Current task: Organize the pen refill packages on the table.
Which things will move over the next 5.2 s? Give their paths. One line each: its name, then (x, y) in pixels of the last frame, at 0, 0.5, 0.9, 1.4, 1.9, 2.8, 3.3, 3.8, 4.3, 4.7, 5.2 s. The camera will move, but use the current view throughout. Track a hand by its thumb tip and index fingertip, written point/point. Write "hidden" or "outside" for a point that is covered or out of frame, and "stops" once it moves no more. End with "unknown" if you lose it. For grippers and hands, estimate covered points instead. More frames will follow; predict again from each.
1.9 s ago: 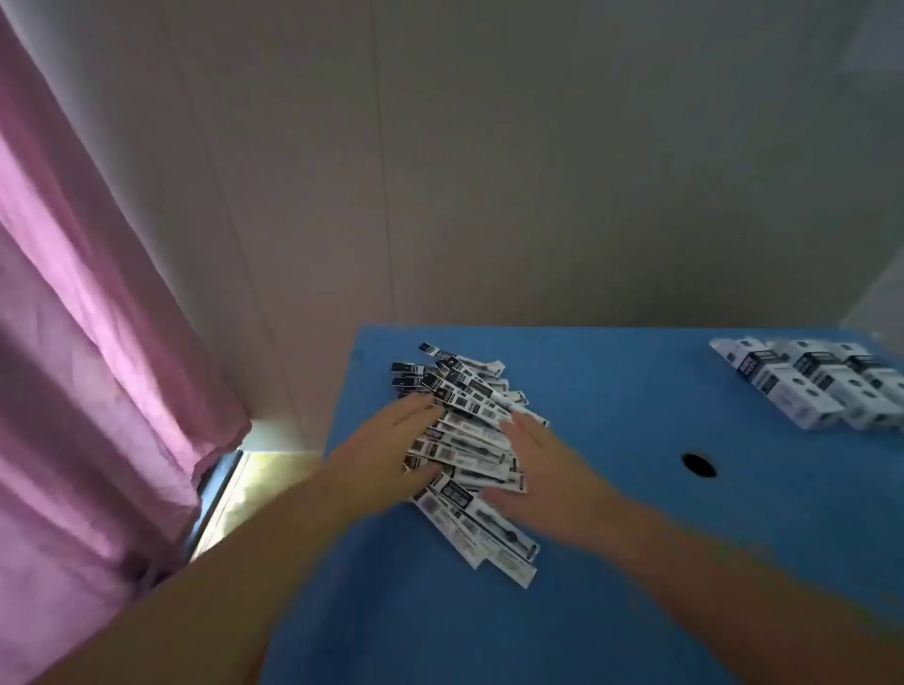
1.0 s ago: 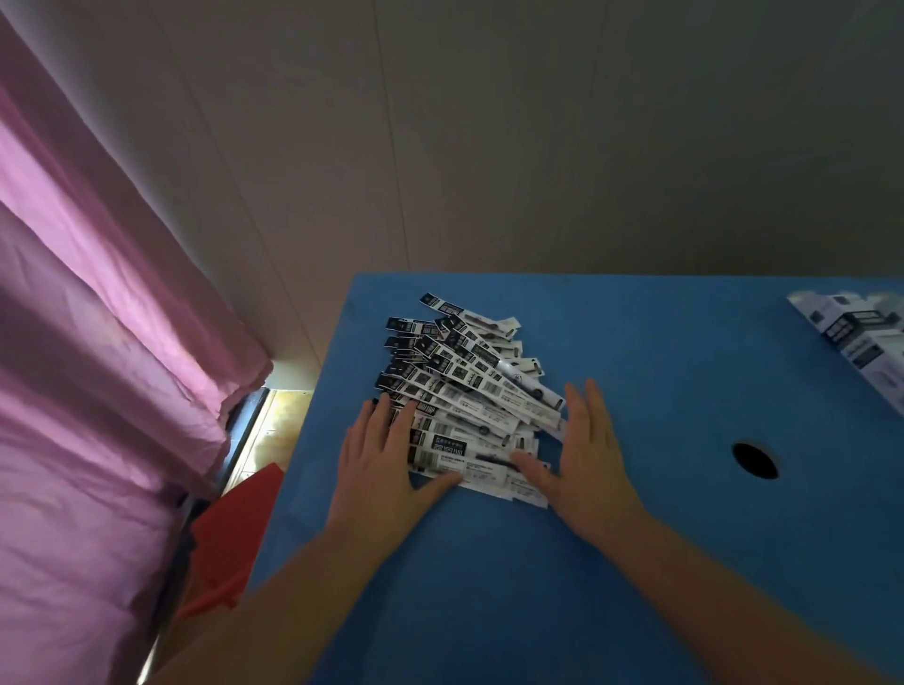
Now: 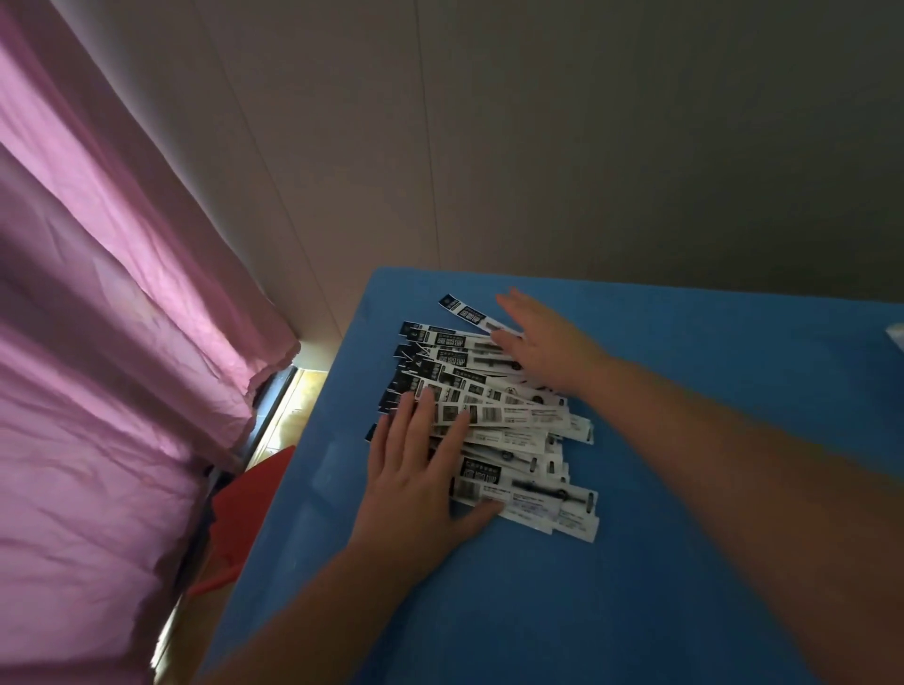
pile of pen refill packages: (483, 417) (485, 420) (478, 419) (473, 423) (472, 425) (476, 422) (467, 419) (475, 389) (462, 364) stops
bundle of pen refill packages: hidden hidden hidden hidden hidden hidden hidden hidden (472, 459) (463, 466) (443, 459)
left hand: (501, 497)/(461, 409) (501, 497)/(464, 410) (506, 499)/(470, 407) (410, 419)/(367, 377) (418, 385)/(374, 348) (444, 383)/(403, 350) (477, 537)/(461, 421) (477, 500)/(503, 411) (464, 480)/(482, 437) (463, 480)/(469, 467) (464, 472)/(463, 467)
right hand: (495, 330)/(499, 295) (549, 327)/(539, 309) (552, 344)/(535, 328) (596, 448)/(590, 413) (587, 373)/(599, 353) (539, 332)/(527, 330) (562, 420)/(575, 383) (602, 547)/(620, 514) (592, 562)/(612, 526) (598, 561)/(612, 512) (594, 564)/(613, 517)

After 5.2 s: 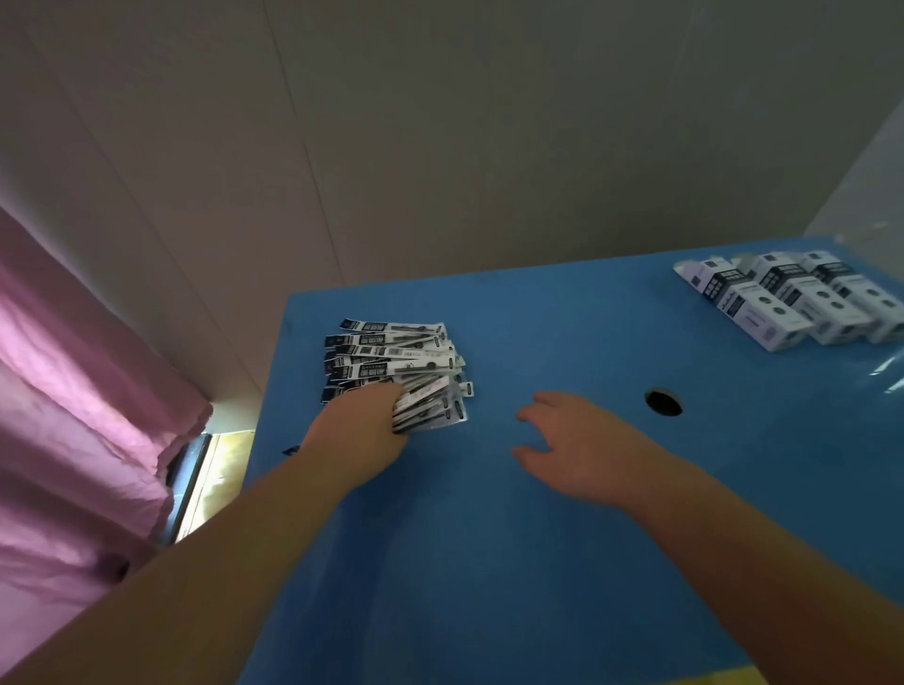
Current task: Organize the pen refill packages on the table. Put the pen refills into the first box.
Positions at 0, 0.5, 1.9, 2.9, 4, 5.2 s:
bundle of pen refill packages: (388, 414) (394, 408) outside outside outside outside
white and black refill box: (744, 302) (744, 302) (744, 302) (744, 302) (744, 302) (837, 315)
left hand: (407, 420)/(406, 415) (423, 397)/(409, 412) outside outside (881, 329)/(812, 295) (862, 349)/(836, 313)
right hand: (514, 444)/(523, 418) (536, 461)/(541, 409) outside outside outside outside

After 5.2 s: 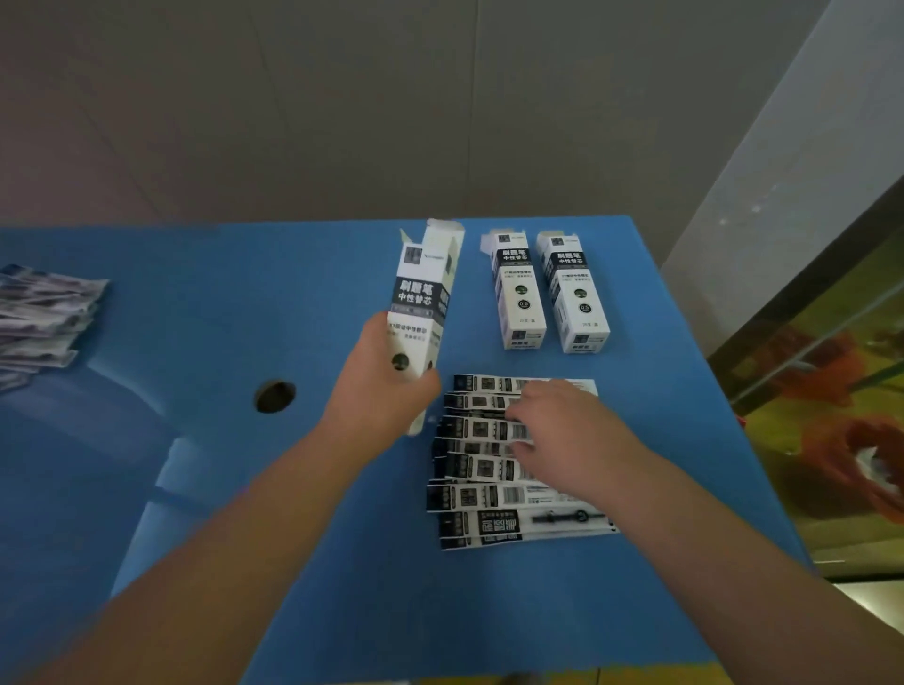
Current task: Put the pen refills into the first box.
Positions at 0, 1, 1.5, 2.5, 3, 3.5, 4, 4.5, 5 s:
white and black refill box: (418, 322) (391, 382) (369, 394) (377, 380) (391, 376) (407, 409) (410, 413) (407, 401) (402, 399)
few pen refill packages: hidden hidden (526, 379) (545, 355) (566, 366) (559, 322) (490, 338) hidden hidden
left hand: (433, 367)/(413, 320) (407, 435)/(384, 369) (403, 432)/(366, 369) (401, 431)/(359, 362) (415, 426)/(375, 359) (425, 450)/(387, 380) (432, 456)/(394, 381) (432, 445)/(389, 385) (428, 447)/(387, 384)
right hand: (508, 441)/(515, 431) (525, 427)/(533, 434) (521, 386)/(526, 392) (526, 350)/(525, 364) (563, 351)/(545, 362) (545, 313)/(513, 330) (448, 358)/(449, 349) (518, 394)/(515, 369) (528, 400)/(515, 405)

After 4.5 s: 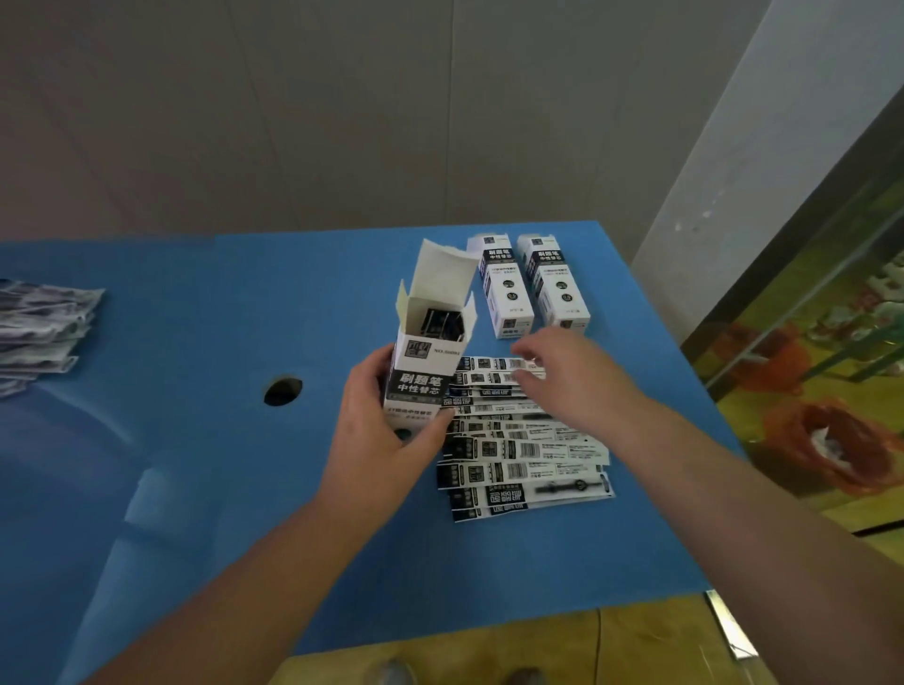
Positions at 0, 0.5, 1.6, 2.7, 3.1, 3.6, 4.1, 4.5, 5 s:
white and black refill box: (422, 371) (415, 374) (403, 359) (391, 371) (399, 373) (407, 384) (417, 382) (406, 365) (423, 371)
few pen refill packages: hidden hidden (490, 375) (526, 336) (554, 304) (553, 288) (507, 290) hidden hidden
left hand: (445, 412)/(408, 356) (441, 415)/(401, 361) (430, 399)/(389, 342) (418, 410)/(379, 357) (420, 415)/(382, 356) (426, 422)/(391, 355) (432, 420)/(401, 351) (432, 404)/(394, 346) (446, 408)/(411, 356)
right hand: (516, 369)/(511, 349) (523, 380)/(510, 386) (534, 375)/(510, 375) (515, 329)/(523, 344) (553, 289)/(537, 301) (545, 283)/(532, 294) (482, 310)/(480, 316) (512, 330)/(510, 308) (498, 396)/(504, 368)

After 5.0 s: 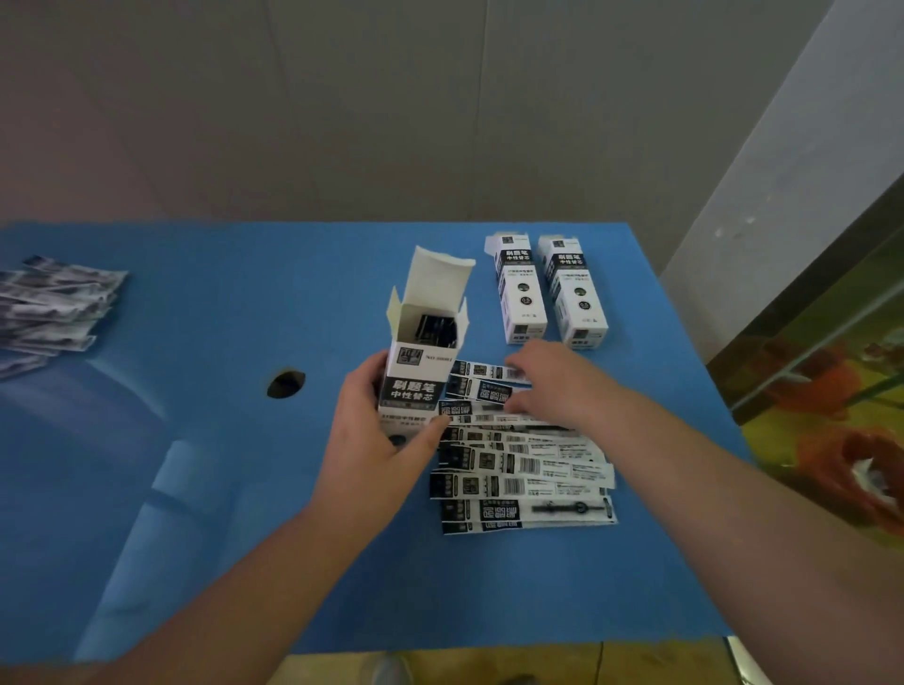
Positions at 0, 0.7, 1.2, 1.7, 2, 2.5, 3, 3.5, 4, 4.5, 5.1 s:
white and black refill box: (418, 377) (438, 386) (412, 390) (396, 369) (399, 376) (431, 398) (424, 378) (419, 375) (425, 369) (425, 366) (421, 362)
few pen refill packages: hidden (501, 394) (525, 374) (541, 321) (558, 302) (554, 288) hidden hidden hidden hidden hidden
few pen refill packages: hidden hidden hidden hidden hidden hidden hidden (491, 401) (487, 398) (488, 393) (550, 278)
left hand: (441, 417)/(405, 361) (469, 429)/(425, 376) (443, 431)/(395, 376) (422, 412)/(379, 352) (421, 411)/(388, 349) (440, 435)/(410, 363) (448, 415)/(409, 352) (442, 413)/(403, 352) (450, 406)/(417, 349) (450, 402)/(419, 346) (448, 398)/(414, 347)
right hand: (502, 405)/(511, 375) (506, 403)/(521, 400) (505, 383)/(515, 381) (525, 318)/(536, 335) (557, 285)/(537, 305) (523, 287)/(516, 309) (491, 290)/(516, 257) (484, 410)/(497, 401) (509, 397)/(517, 414) (518, 392)/(512, 403) (540, 291)/(530, 301)

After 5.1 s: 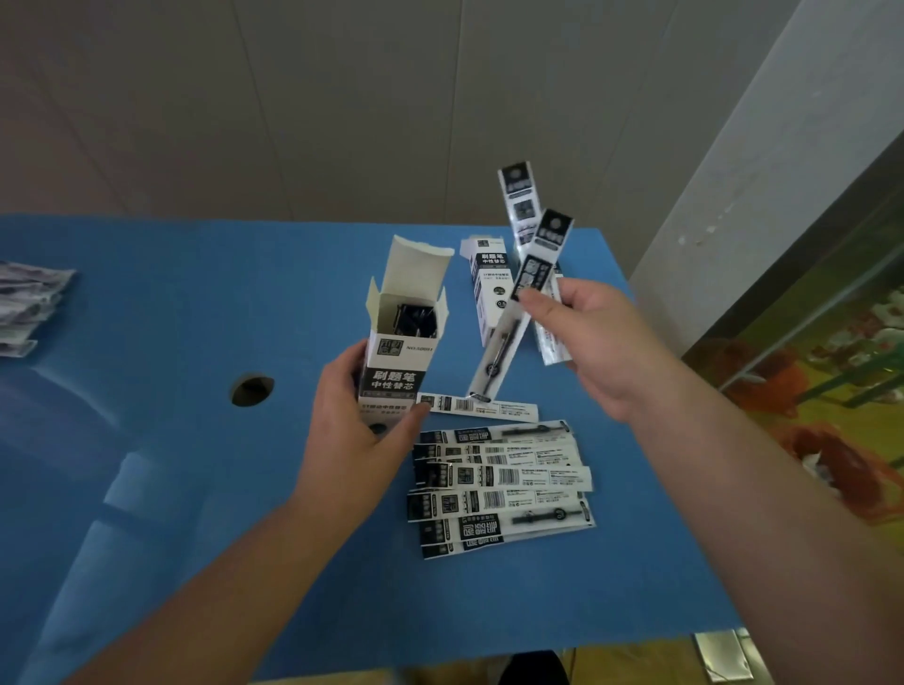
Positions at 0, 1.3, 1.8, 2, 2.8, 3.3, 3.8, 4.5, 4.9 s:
white and black refill box: (397, 367) (427, 363) (423, 356) (422, 356) (405, 366) (395, 368) (398, 364) (415, 366) (421, 370)
few pen refill packages: (527, 282) (476, 198) hidden hidden hidden hidden hidden hidden hidden
few pen refill packages: hidden hidden hidden hidden (479, 418) (477, 419) (504, 369) (561, 239) (522, 219)
left hand: (424, 404)/(389, 352) (444, 406)/(409, 340) (441, 398)/(404, 331) (437, 397)/(400, 331) (422, 408)/(385, 347) (414, 409)/(372, 349) (419, 406)/(385, 350) (426, 406)/(393, 346) (429, 407)/(388, 344)
right hand: (518, 295)/(507, 305) (454, 255)/(459, 289) (442, 272)/(455, 256) (472, 261)/(474, 256) (486, 421)/(476, 396) (503, 414)/(508, 428) (508, 377)/(509, 386) (539, 253)/(522, 251) (485, 257)/(479, 274)

